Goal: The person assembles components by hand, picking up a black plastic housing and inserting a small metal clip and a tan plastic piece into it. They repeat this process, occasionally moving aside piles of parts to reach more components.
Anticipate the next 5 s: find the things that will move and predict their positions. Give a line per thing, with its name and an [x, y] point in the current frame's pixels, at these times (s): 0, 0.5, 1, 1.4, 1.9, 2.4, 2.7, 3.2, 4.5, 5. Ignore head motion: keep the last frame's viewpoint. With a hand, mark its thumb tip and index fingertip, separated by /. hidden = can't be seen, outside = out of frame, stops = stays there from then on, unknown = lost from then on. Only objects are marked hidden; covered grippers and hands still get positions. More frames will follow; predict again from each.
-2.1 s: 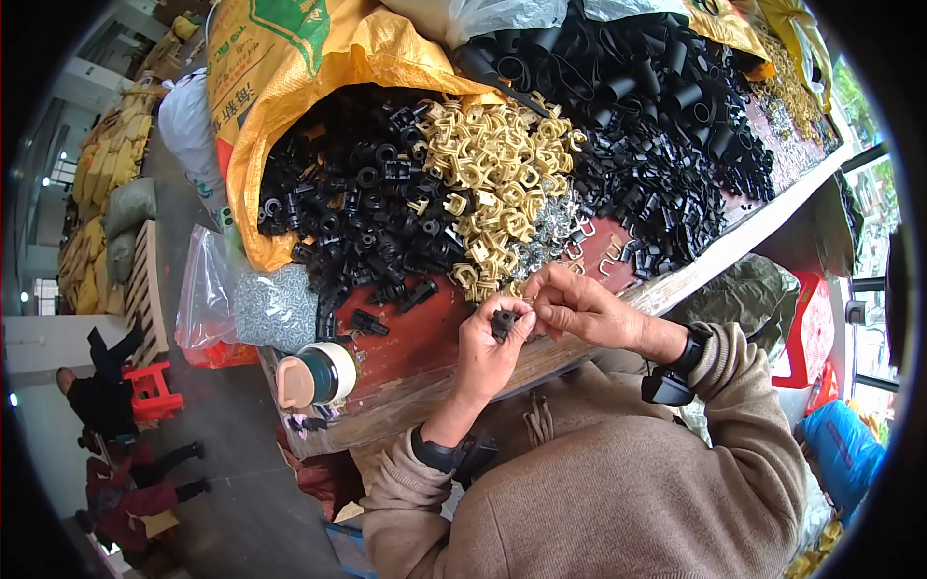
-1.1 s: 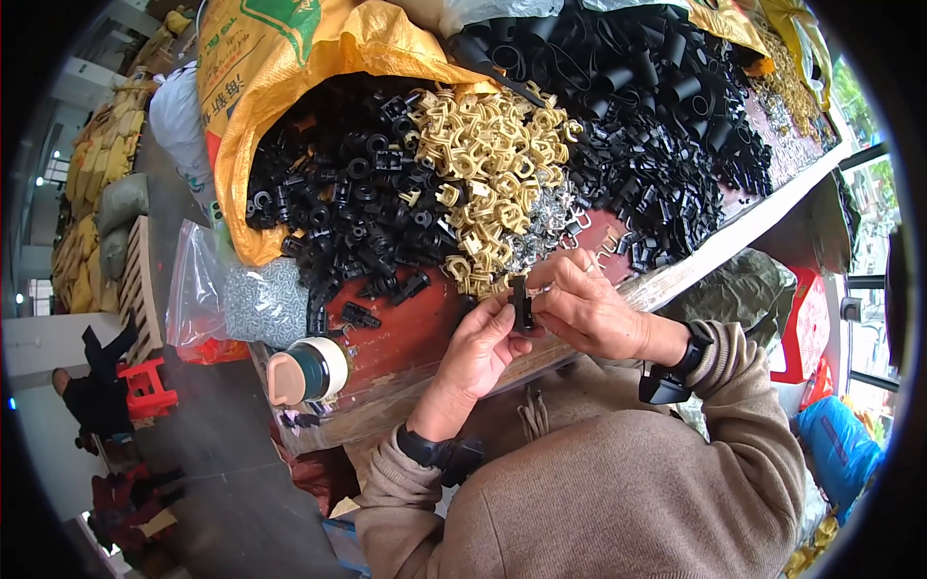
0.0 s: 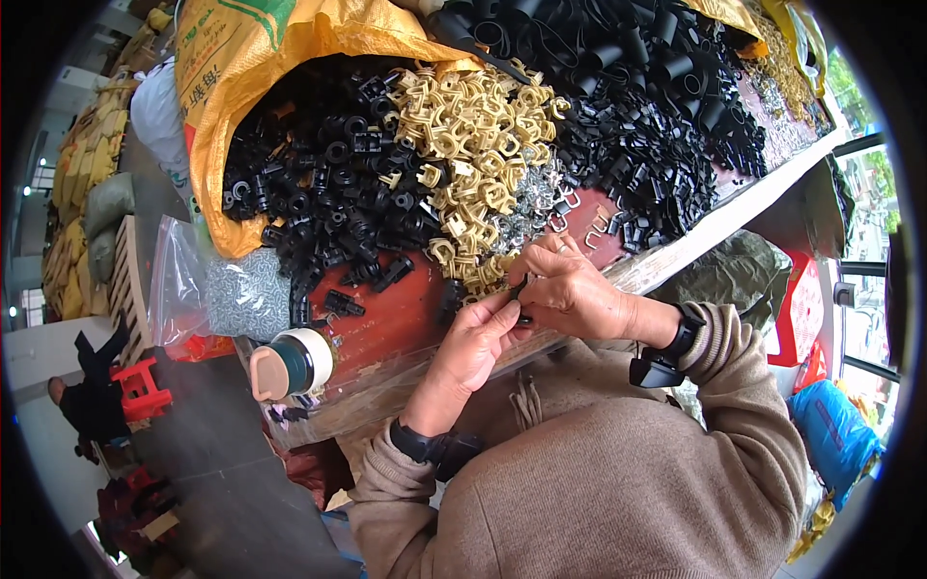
small metal clip: hidden hidden hidden hidden hidden [549, 246] [542, 265] [535, 273] [525, 282] [532, 298]
left hand: [513, 305]/[528, 288] [509, 303]/[526, 290] [501, 303]/[519, 297] [499, 304]/[519, 297] [496, 297]/[513, 291] [493, 297]/[506, 294] [492, 290]/[506, 287] [497, 287]/[515, 284] [486, 299]/[504, 276] [496, 304]/[511, 291]
right hand: [538, 314]/[533, 306] [536, 312]/[531, 305] [549, 296]/[549, 286] [571, 224]/[569, 216] [565, 227]/[560, 208] [560, 240]/[550, 246] [551, 260]/[536, 245] [541, 285]/[525, 273] [538, 289]/[542, 288] [545, 302]/[550, 298]

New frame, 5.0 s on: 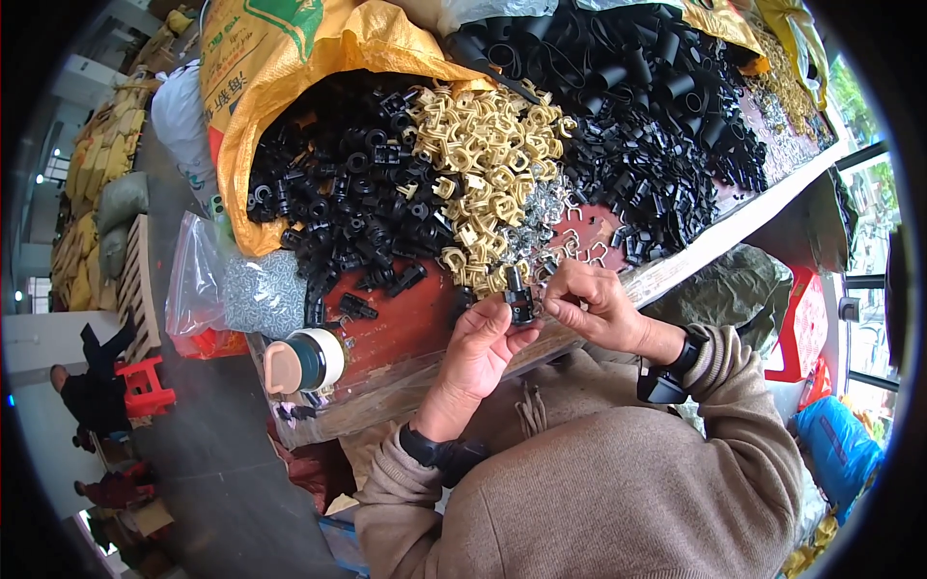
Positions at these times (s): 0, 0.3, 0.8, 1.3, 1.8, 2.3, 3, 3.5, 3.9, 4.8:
black plastic housing: [519, 297] [528, 303] [533, 301] [496, 295] [505, 282] [508, 286] [518, 291] [481, 288] [506, 287] [529, 301]
tan plastic piece: hidden hidden hidden hidden [536, 273] [544, 298] [528, 306] [485, 296] [510, 298] [515, 305]
left hand: [504, 309]/[518, 298] [513, 316]/[525, 303] [526, 320]/[537, 307] [489, 311]/[500, 304] [494, 295]/[509, 280] [492, 297]/[510, 279] [510, 314]/[517, 298] [475, 294]/[484, 287] [501, 297]/[509, 285] [520, 307]/[533, 296]
right hand: [550, 308]/[555, 304] [547, 321]/[554, 314] [550, 326]/[557, 314] [528, 275]/[523, 261] [533, 283]/[523, 271] [545, 310]/[546, 298] [536, 295]/[534, 302] [555, 284]/[561, 269] [549, 280]/[545, 272] [539, 310]/[535, 285]

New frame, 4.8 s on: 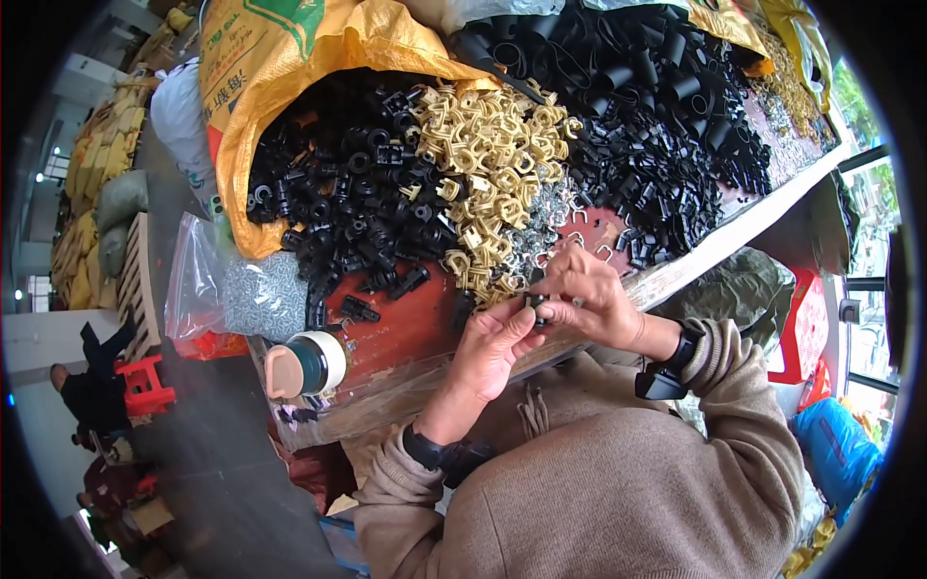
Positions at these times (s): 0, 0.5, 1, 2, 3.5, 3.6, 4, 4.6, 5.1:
black plastic housing: [533, 305] [526, 304] [525, 297] [530, 281] hidden hidden hidden hidden hidden
black plastic tube: hidden hidden hidden hidden [536, 324] [540, 325] [556, 328] hidden hidden
left hand: [524, 312]/[537, 301] [515, 307]/[533, 303] [510, 306]/[520, 287] [542, 291]/[540, 278] [471, 242]/[510, 231] [475, 243]/[515, 233] [505, 255]/[537, 242] [481, 314]/[462, 282] [450, 314]/[458, 295]
right hand: [543, 315]/[540, 290] [584, 237]/[578, 219] [623, 98]/[605, 74] [546, 273]/[542, 273] [542, 307]/[498, 297] [543, 310]/[499, 299] [569, 319]/[524, 305] [730, 297]/[737, 291] [557, 258]/[559, 254]

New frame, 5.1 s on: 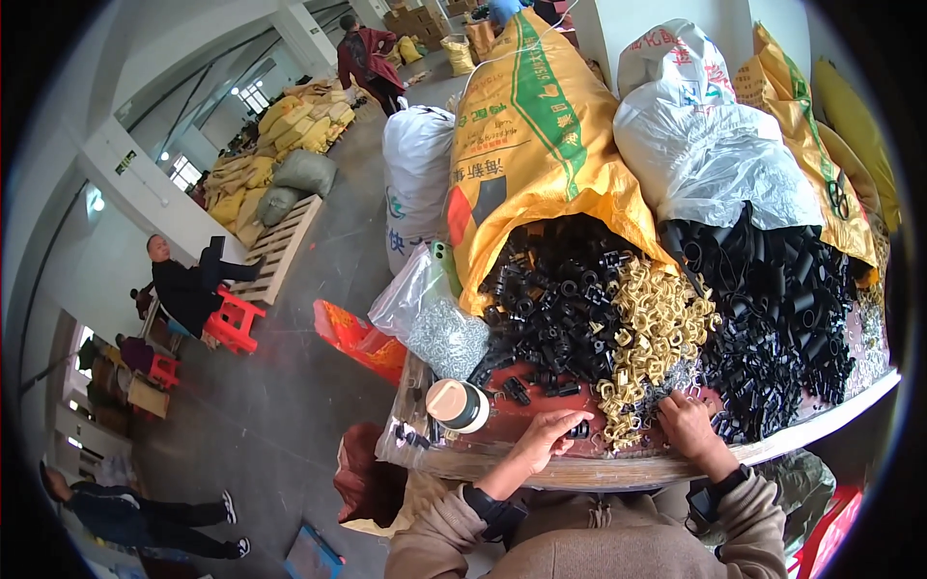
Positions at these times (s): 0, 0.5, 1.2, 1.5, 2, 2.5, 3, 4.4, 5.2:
black plastic housing: [578, 430] [578, 418] [610, 442] [618, 443] [633, 440] stops
left hand: [581, 423]/[590, 413] [587, 418]/[588, 420] [626, 452]/[620, 450] [632, 439]/[627, 437] [648, 441]/[645, 437] [651, 445]/[650, 435] [651, 442]/[649, 435] [631, 426]/[646, 431] [632, 443]/[644, 436]
right hand: [666, 415]/[669, 413] [669, 415]/[672, 413] [684, 414]/[681, 408] [677, 423]/[678, 413] [667, 430]/[668, 416] [673, 434]/[671, 423] [655, 440]/[649, 445] [650, 445]/[653, 436] [665, 441]/[669, 433]

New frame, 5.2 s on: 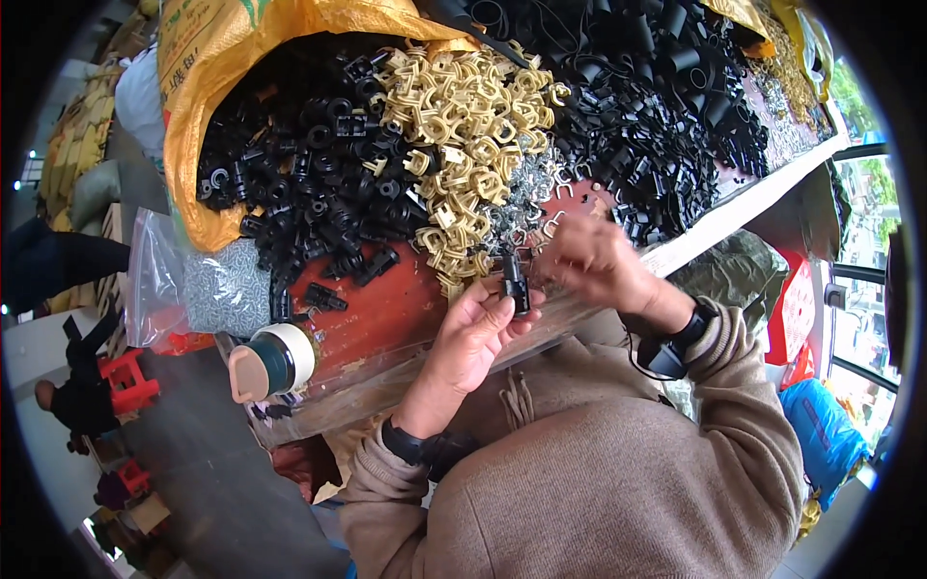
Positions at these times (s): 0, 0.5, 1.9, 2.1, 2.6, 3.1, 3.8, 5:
black plastic housing: [514, 287] [518, 282] [524, 284] [528, 285] [532, 304] [527, 298] [460, 290] [504, 278]
left hand: [507, 301]/[521, 282] [505, 298]/[519, 285] [510, 303]/[525, 283] [518, 312]/[529, 287] [534, 335]/[532, 291] [523, 322]/[526, 292] [450, 300]/[465, 289] [499, 301]/[509, 284]
right hand: [555, 279]/[556, 267] [582, 232]/[587, 218] [547, 307]/[549, 296] [560, 314]/[552, 304] [548, 333]/[561, 296] [535, 330]/[542, 296] [509, 270]/[502, 254] [519, 293]/[524, 267]

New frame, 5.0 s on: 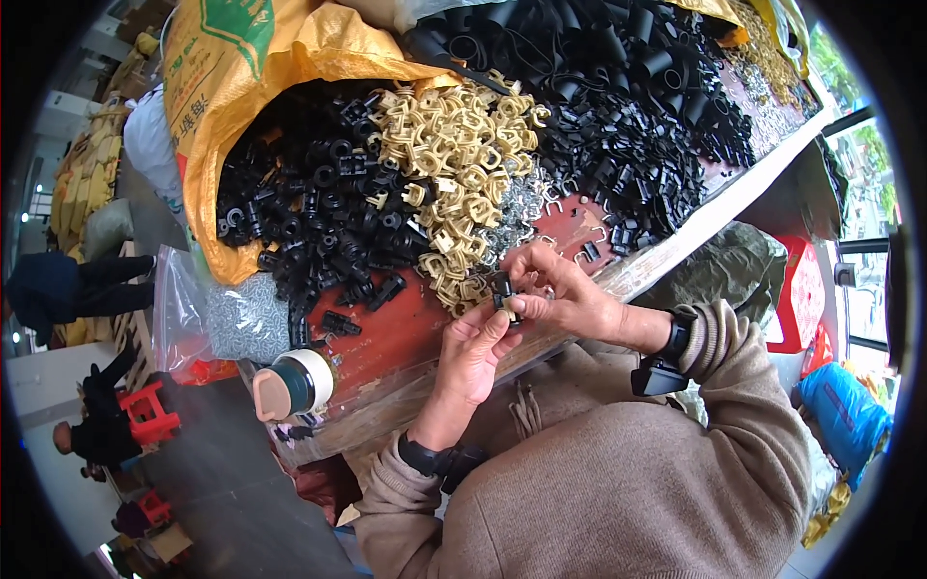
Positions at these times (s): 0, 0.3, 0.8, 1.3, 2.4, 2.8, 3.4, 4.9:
black plastic housing: [503, 294] [510, 297] [511, 300] [514, 291] [540, 300] [533, 293] [508, 286] [512, 315]
black plastic tube: hidden hidden hidden hidden hidden hidden [674, 104] [537, 312]
left hand: [499, 315]/[508, 299] [503, 315]/[512, 300] [504, 311]/[515, 303] [511, 308]/[519, 296] [532, 318]/[543, 306] [523, 312]/[531, 299] [494, 302]/[501, 278] [512, 319]/[513, 299]
right hand: [515, 306]/[518, 281] [514, 305]/[518, 279] [592, 256]/[600, 238] [584, 256]/[585, 238] [553, 339]/[548, 304] [685, 133]/[678, 114] [676, 113]/[678, 95] [533, 267]/[520, 274]

